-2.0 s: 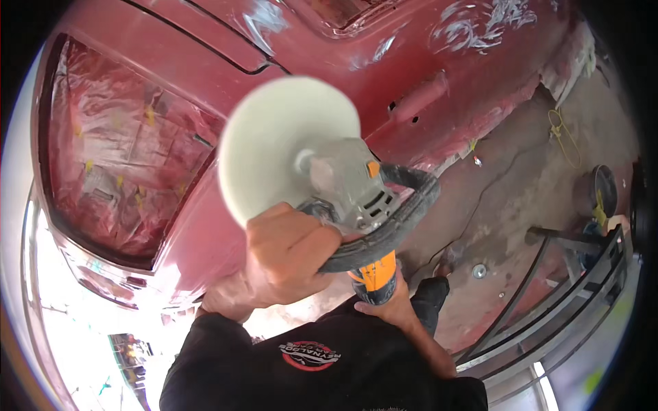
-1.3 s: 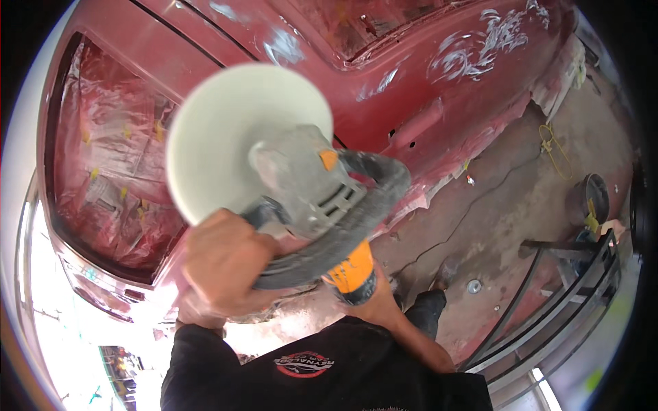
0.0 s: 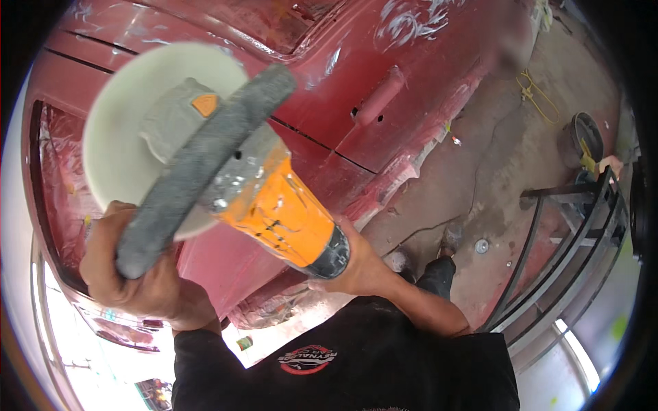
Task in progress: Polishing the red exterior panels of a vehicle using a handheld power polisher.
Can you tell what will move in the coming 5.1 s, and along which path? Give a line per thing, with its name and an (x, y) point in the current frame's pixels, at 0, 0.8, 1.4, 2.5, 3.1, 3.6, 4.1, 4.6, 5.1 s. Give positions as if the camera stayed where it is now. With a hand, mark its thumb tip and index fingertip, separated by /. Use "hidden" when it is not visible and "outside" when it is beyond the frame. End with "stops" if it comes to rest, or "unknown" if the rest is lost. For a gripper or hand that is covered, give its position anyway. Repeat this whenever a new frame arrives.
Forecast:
orange power polisher with white pad: (221, 170) (371, 158) (423, 120) (300, 142) (369, 191) (434, 152) (328, 190) (322, 208) (384, 180)
left hand: (170, 218)/(136, 208) (366, 179)/(353, 179) (428, 135)/(419, 118) (271, 196)/(227, 175) (378, 222)/(357, 226) (448, 151)/(444, 138) (338, 245)/(321, 234) (337, 252)/(316, 241) (400, 199)/(393, 199)
right hand: (311, 287)/(320, 217) (397, 279)/(413, 227) (436, 254)/(453, 208) (370, 276)/(391, 215) (387, 296)/(404, 251) (416, 256)/(428, 226) (357, 297)/(373, 246) (338, 299)/(347, 254) (368, 284)/(382, 248)

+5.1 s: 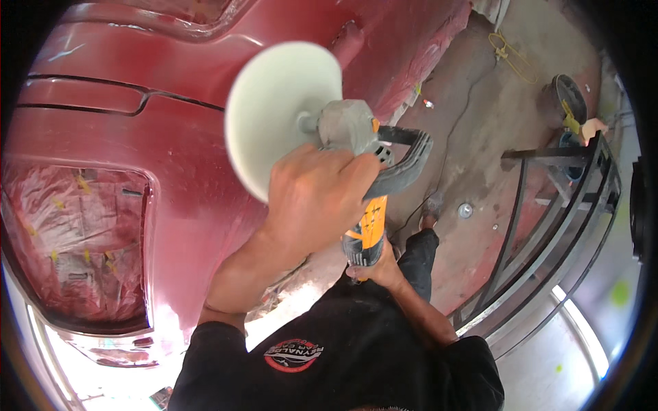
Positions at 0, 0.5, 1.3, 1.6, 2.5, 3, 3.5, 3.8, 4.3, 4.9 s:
orange power polisher with white pad: (347, 154) (386, 128) (224, 121) (274, 139) (160, 103) hidden hidden hidden hidden hidden
left hand: (368, 178)/(358, 181) (399, 130)/(394, 112) (164, 210)/(130, 220) (227, 219)/(200, 226) (79, 191)/(56, 210) unknown
right hand: (347, 272)/(358, 229) (381, 254)/(392, 216) (348, 281)/(368, 208) (366, 282)/(383, 213) (341, 271)/(357, 176) (98, 260)/(112, 37) unknown

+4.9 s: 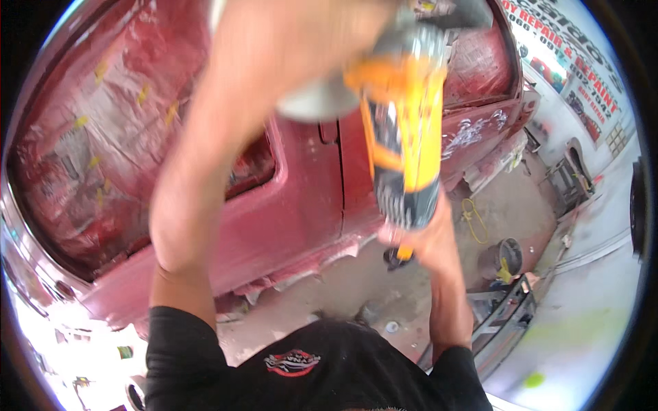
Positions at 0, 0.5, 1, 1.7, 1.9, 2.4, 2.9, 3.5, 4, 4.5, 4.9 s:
orange power polisher with white pad: (391, 57) (377, 187) (362, 134) outside outside outside hidden outside outside (453, 0) (434, 73)
left hand: (401, 4)/outside (390, 219)/(384, 220) (341, 158)/(345, 149) unknown
right hand: (378, 232)/(405, 172) (372, 301)/(385, 255) (391, 271)/(404, 210) (397, 105)/(389, 48) (439, 46)/(425, 15) (514, 64)/(508, 46) (547, 10)/outside (543, 30)/(533, 4) (531, 33)/outside (516, 116)/(518, 62) (498, 179)/(500, 118)

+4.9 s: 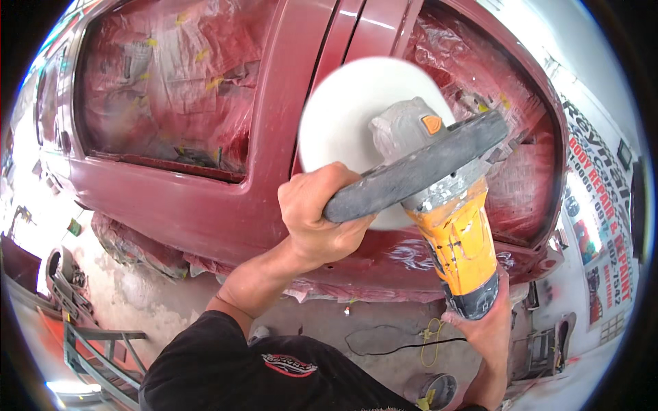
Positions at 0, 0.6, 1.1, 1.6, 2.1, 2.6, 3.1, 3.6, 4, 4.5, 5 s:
orange power polisher with white pad: (427, 175) (491, 73) (363, 227) (382, 130) (385, 78) (325, 236) (394, 106) (369, 216) (455, 127) (471, 88) (377, 222)
left hand: (378, 191)/(360, 188) outside (337, 251)/(311, 250) (305, 111)/(292, 106) (315, 0)/outside (303, 264)/(282, 265) (355, 64)/(339, 35) (336, 241)/(321, 240) (435, 83)/(413, 68) outside (337, 245)/(311, 243)
right hand: (440, 319)/(487, 261) (491, 205)/(524, 160) (365, 335)/(407, 294) (358, 295)/(404, 239) (357, 255)/(405, 196) (332, 336)/(368, 295) (361, 281)/(415, 227) (365, 338)/(408, 296) (441, 312)/(492, 254) (468, 249)/(513, 197) (383, 335)/(425, 295)

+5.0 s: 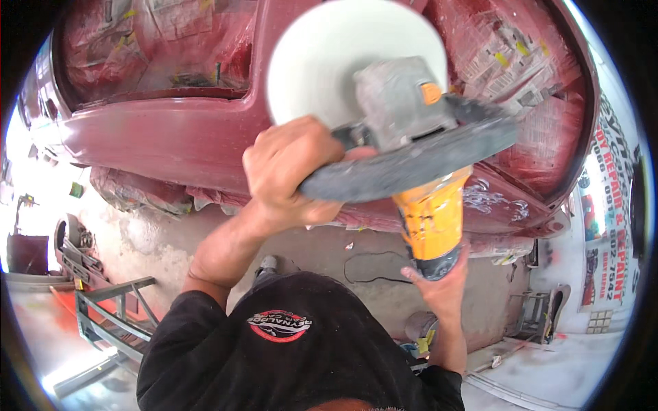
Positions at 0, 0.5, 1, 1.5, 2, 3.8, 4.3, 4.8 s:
orange power polisher with white pad: (409, 139) (373, 184) (477, 70) (517, 79) hidden hidden hidden (610, 167)
left hand: (369, 159)/(338, 154) (338, 217)/(316, 218) (436, 47)/(413, 33) (489, 62)/(464, 47) unknown
right hand: (403, 270)/(450, 229) (389, 291)/(431, 249) (442, 251)/(495, 203) (483, 266)/(544, 225) (552, 196)/(601, 157) unknown

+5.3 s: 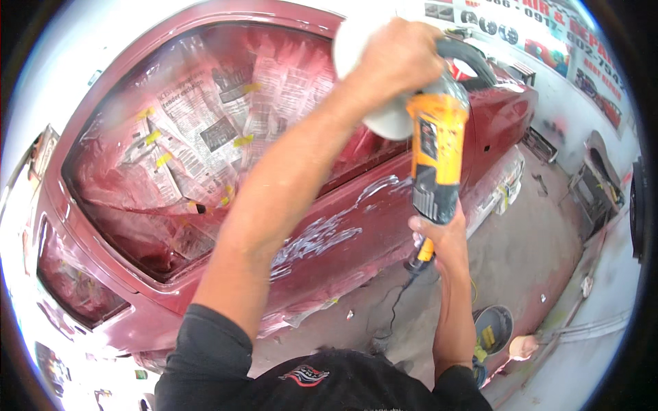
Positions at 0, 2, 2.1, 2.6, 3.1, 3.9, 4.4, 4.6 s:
orange power polisher with white pad: (430, 101) (417, 83) (440, 113) (472, 154) (443, 118) (403, 123) (450, 145) (441, 129)
left hand: (435, 56)/(435, 46) (388, 24)/(380, 12) (434, 88)/(436, 74) (486, 147)/(487, 139) (452, 107)/(448, 95) (390, 98)/(389, 95) (456, 137)/(454, 127) (450, 125)/(451, 111)
right hand: (409, 222)/(432, 194) (407, 202)/(431, 158) (421, 222)/(442, 189) (449, 246)/(461, 226) (441, 237)/(456, 204) (408, 248)/(433, 202) (439, 255)/(457, 223) (441, 250)/(461, 215)

